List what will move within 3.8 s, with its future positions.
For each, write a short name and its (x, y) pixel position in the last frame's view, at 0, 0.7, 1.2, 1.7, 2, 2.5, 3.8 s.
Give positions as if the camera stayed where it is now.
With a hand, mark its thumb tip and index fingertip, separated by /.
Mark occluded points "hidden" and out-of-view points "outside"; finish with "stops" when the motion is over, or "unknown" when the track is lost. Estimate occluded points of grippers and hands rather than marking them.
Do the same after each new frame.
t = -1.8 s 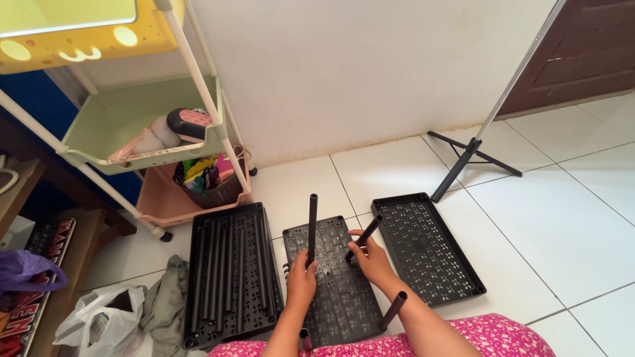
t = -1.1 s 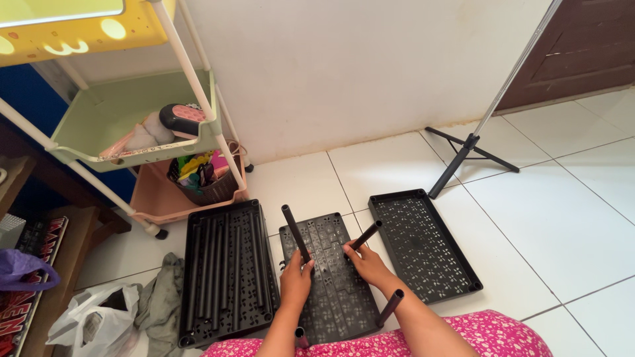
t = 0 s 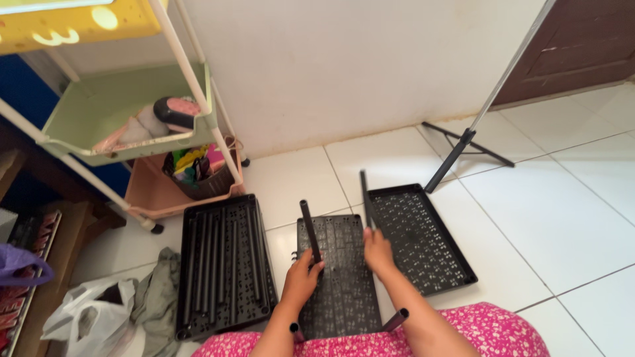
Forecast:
black plastic tube: (311, 231) (308, 228) (304, 226) (298, 220) (278, 204) (291, 192) (303, 192)
black plastic tube: (367, 203) (399, 192) (387, 187) (378, 180) (369, 181) stops
black plastic tube: (297, 332) (301, 346) (303, 352) (302, 352) (302, 351) (308, 344) hidden
black plastic tube: (395, 320) (402, 331) (405, 337) (405, 338) (401, 337) hidden hidden
left hand: (323, 263)/(318, 252) (321, 260)/(315, 253) (320, 256)/(313, 249) (314, 243)/(309, 239) (302, 220)/(296, 214) (306, 213)/(301, 208) (307, 217)/(302, 203)
right hand: (366, 228)/(371, 234) (376, 206)/(379, 203) (367, 206)/(369, 204) (361, 207)/(366, 205) stops

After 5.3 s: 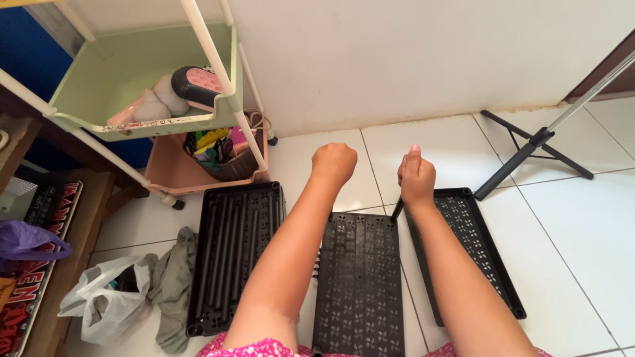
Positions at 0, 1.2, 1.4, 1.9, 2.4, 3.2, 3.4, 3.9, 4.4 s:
black plastic tube: (330, 213) (325, 193) (325, 193) (325, 193) (325, 193) (328, 204) (328, 207) (330, 214) (330, 214)
black plastic tube: (398, 208) (416, 251) (416, 251) (416, 251) (416, 251) (402, 255) (398, 247) (399, 226) (399, 209)
black plastic tube: hidden (410, 343) (410, 354) outside outside stops
left hand: (338, 164)/(341, 166) (358, 278)/(340, 282) (358, 291)/(343, 293) (351, 310)/(346, 309) (340, 242)/(332, 220) (332, 182)/(332, 179) (335, 178)/(336, 177) (340, 169)/(344, 176) (341, 160)/(345, 167)
right hand: (416, 146)/(407, 179) (390, 285)/(401, 290) (394, 292)/(400, 296) (393, 313)/(394, 316) (428, 247)/(435, 233) (414, 185)/(403, 209) (408, 182)/(400, 206) (412, 166)/(405, 190) (411, 157)/(413, 181)

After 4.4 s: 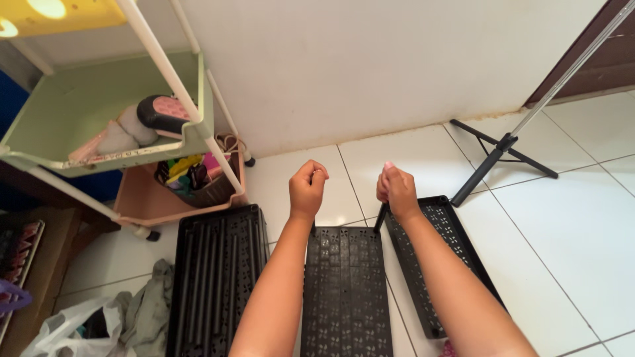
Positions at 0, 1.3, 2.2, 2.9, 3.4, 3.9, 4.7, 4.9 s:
black perforated shelf panel: (451, 248) (519, 179) (368, 257) (366, 288) (364, 255) stops
black plastic tube: (314, 227) (304, 243) hidden hidden hidden hidden hidden hidden
left hand: (320, 171)/(324, 178) (311, 199)/(308, 188) (290, 298)/(316, 290) (291, 331)/(312, 330) (296, 299)/(312, 286) (298, 316)/(317, 292) (297, 324)/(314, 299) (298, 322)/(316, 301)
right hand: (389, 163)/(393, 187) (522, 192)/(536, 180) (436, 301)/(418, 273) (437, 339)/(418, 304) (438, 285)/(417, 272) (456, 309)/(427, 318) (450, 316)/(422, 317) (448, 317)/(422, 316)

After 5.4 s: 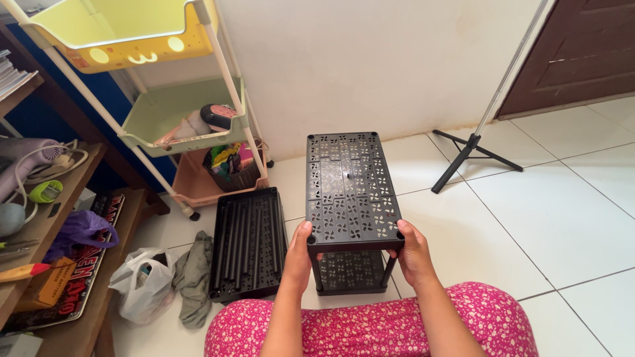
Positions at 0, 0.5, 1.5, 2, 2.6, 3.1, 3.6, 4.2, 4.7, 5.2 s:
black plastic tube: (388, 270) (388, 268) (390, 269) (385, 266) (376, 263) stops
left hand: (308, 224)/(321, 221) (307, 224)/(321, 221) (310, 245)/(318, 250) (307, 249)/(319, 245) (309, 252)/(316, 243) (308, 252)/(315, 243) (308, 252)/(315, 241) (306, 251)/(313, 240) (309, 253)/(312, 241) (300, 238)/(312, 239)

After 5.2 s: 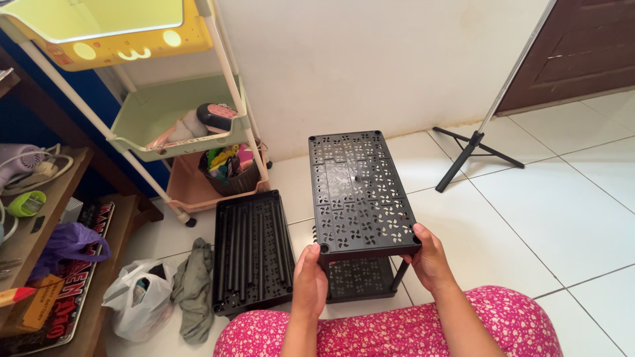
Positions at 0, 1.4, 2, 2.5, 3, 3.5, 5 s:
black perforated shelf panel with side hooks: (358, 278) (358, 278) (368, 268) (344, 229) (381, 239) (384, 241) (370, 269)
black perforated shelf panel: (358, 191) (359, 191) (364, 187) (378, 178) (396, 176) (404, 181) (385, 188)
black plastic tube: hidden hidden (312, 185) (312, 190) (322, 205) (332, 227) hidden
black plastic tube: (326, 278) (326, 279) (347, 271) hidden hidden hidden hidden
black plastic tube: (400, 275) (402, 273) (410, 268) (443, 225) hidden hidden hidden
left hand: (313, 247)/(325, 247) (316, 247)/(328, 249) (336, 248)/(351, 245) (387, 244)/(388, 245) (331, 221)/(330, 219) (312, 201)/(326, 195) (343, 242)/(334, 227)
right hand: (418, 223)/(403, 232) (419, 223)/(404, 228) (418, 236)/(425, 227) (387, 258)/(389, 235) (448, 237)/(446, 218) (456, 231)/(462, 213) (395, 260)/(409, 216)

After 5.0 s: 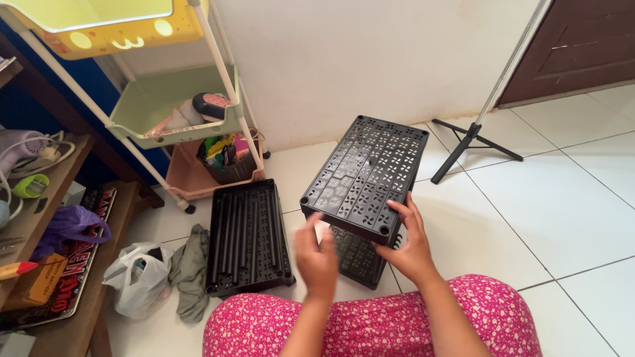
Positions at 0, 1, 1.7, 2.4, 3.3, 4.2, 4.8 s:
black perforated shelf panel with side hooks: (358, 256) (341, 250) stops
black perforated shelf panel: (368, 176) (341, 170) (337, 173) stops
left hand: (326, 227)/(319, 213) (298, 221)/(300, 218) (291, 232)/(309, 237) (292, 232)/(307, 229) (288, 231)/(306, 229) stops
right hand: (377, 245)/(390, 202) (393, 222)/(389, 194) (397, 216)/(381, 214) (393, 216)/(379, 218) stops

